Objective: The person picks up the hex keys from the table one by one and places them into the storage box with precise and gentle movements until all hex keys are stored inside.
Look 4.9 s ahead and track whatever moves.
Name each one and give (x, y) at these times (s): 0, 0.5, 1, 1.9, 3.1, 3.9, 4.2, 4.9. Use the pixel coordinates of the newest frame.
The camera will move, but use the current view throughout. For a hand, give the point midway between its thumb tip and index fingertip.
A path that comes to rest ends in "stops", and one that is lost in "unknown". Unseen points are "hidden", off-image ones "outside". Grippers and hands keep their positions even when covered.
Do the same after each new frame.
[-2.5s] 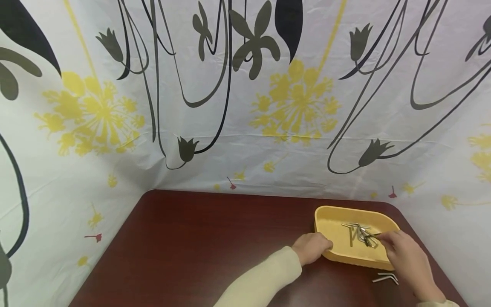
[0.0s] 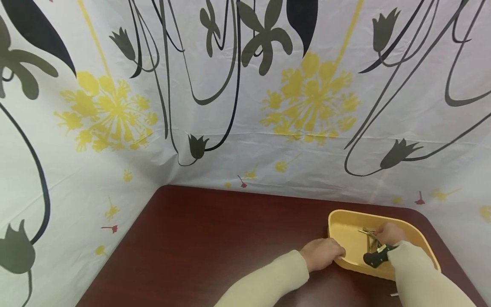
silver hex key: (395, 294) (395, 294) (395, 294) (395, 294) (395, 294) (395, 294) (402, 296) (420, 301)
left hand: (345, 259) (345, 258) (347, 259) (342, 260) (400, 300) outside outside outside

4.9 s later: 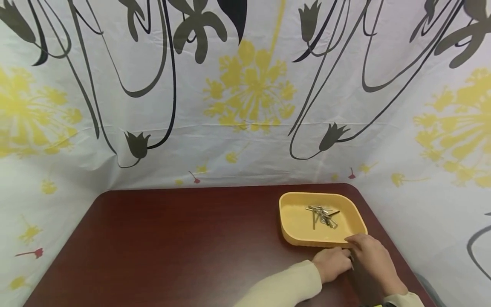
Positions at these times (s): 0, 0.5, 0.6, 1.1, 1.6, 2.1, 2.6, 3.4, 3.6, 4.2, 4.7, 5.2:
silver hex key: (351, 260) (341, 260) (341, 260) (332, 254) (322, 244) (313, 230) (311, 223) hidden hidden hidden hidden hidden
left hand: (352, 271) (340, 268) (339, 268) (329, 260) (320, 250) (309, 238) (308, 232) (317, 221) (318, 219) (322, 214) (334, 208) (340, 207)

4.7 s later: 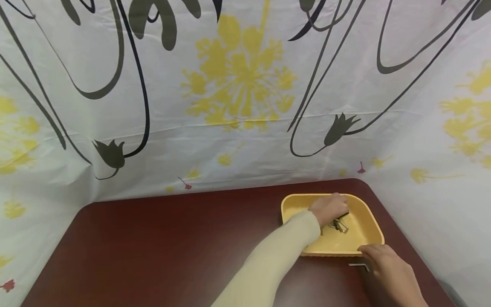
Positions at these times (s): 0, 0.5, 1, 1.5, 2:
left hand: (343, 212) (351, 210) (347, 218) stops

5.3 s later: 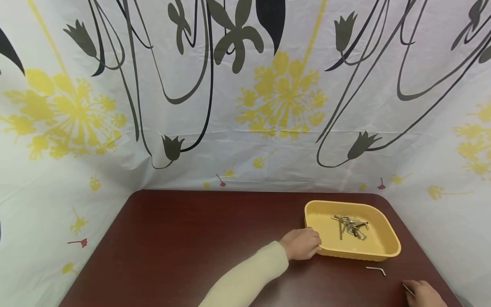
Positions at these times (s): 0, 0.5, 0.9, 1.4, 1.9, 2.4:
silver hex key: hidden hidden hidden (400, 260) (390, 241) (373, 226)

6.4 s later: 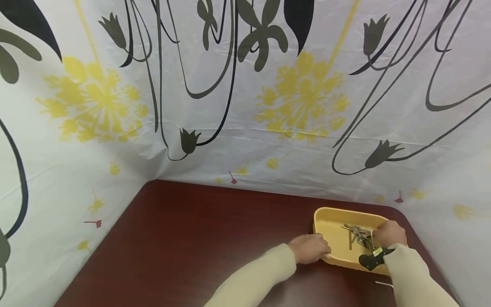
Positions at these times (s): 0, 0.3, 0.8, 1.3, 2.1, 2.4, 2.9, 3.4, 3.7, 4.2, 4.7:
left hand: (331, 259) (331, 260) (332, 259) (338, 256) (382, 294) (389, 300) (394, 296) (396, 299) (393, 300) (392, 301) (380, 291)

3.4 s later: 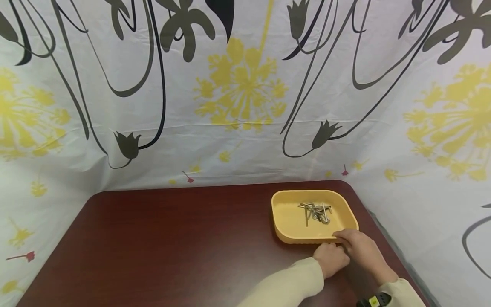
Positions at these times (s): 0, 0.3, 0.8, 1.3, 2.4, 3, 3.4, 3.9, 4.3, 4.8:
left hand: (346, 262) (344, 264) (343, 265) (332, 259) (309, 221) (310, 210) (312, 209) (319, 206) (322, 203) (328, 206)

